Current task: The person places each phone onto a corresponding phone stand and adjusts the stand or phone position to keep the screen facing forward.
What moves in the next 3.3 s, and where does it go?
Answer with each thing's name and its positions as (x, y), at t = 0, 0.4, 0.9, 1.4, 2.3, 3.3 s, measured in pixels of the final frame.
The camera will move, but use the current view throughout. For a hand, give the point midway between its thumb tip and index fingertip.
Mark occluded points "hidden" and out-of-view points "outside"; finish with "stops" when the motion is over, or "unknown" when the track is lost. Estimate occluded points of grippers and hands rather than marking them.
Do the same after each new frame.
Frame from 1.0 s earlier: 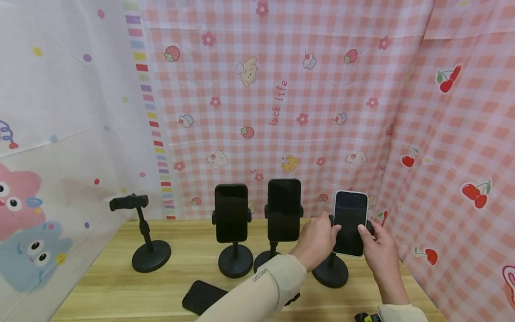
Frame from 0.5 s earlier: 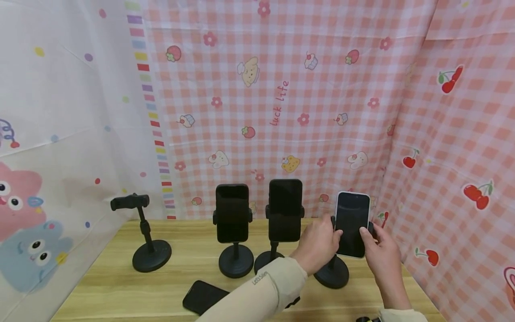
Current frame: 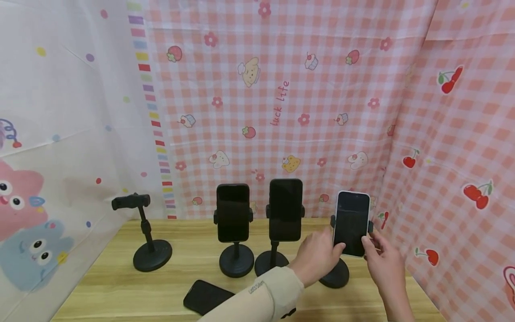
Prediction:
left hand: (334, 238) (332, 251) (319, 256) (295, 265) (259, 274) (228, 279)
right hand: (361, 229) (360, 243) (347, 255) (330, 264) (310, 277) (300, 287)

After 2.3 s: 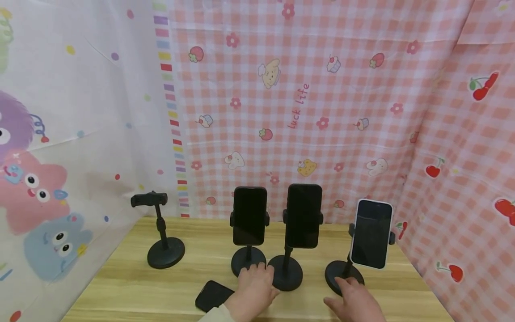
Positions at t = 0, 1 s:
left hand: (272, 278) (240, 282)
right hand: (324, 285) (313, 295)

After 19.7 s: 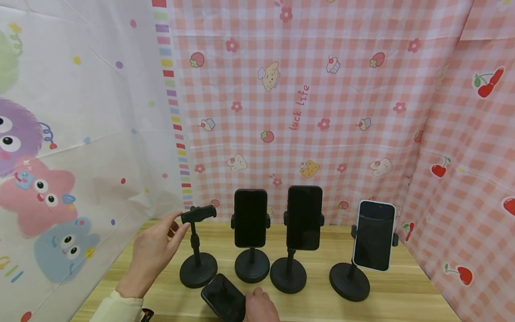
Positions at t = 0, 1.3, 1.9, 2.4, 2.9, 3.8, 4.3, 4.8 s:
black smartphone: hidden (222, 284) (219, 276) (214, 264) (206, 258) (197, 244) (195, 233) (193, 226)
black phone stand: (196, 246) (192, 245) (188, 251) (187, 253) (187, 257) (187, 268) stops
left hand: (188, 217) (186, 224) (187, 222) (186, 221) (185, 225) stops

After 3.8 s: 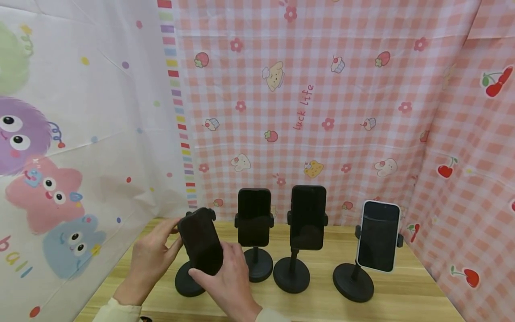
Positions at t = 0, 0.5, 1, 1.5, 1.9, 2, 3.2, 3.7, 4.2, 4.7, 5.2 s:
black smartphone: (201, 242) (199, 232) (197, 225) (196, 220) (196, 217) (196, 217) (199, 217) (199, 218) (199, 218) (195, 220) (191, 221)
right hand: (204, 250) (201, 240) (199, 233) (200, 227) (200, 225) (200, 225) (203, 223) (202, 224) (201, 224) (208, 214) (206, 212)

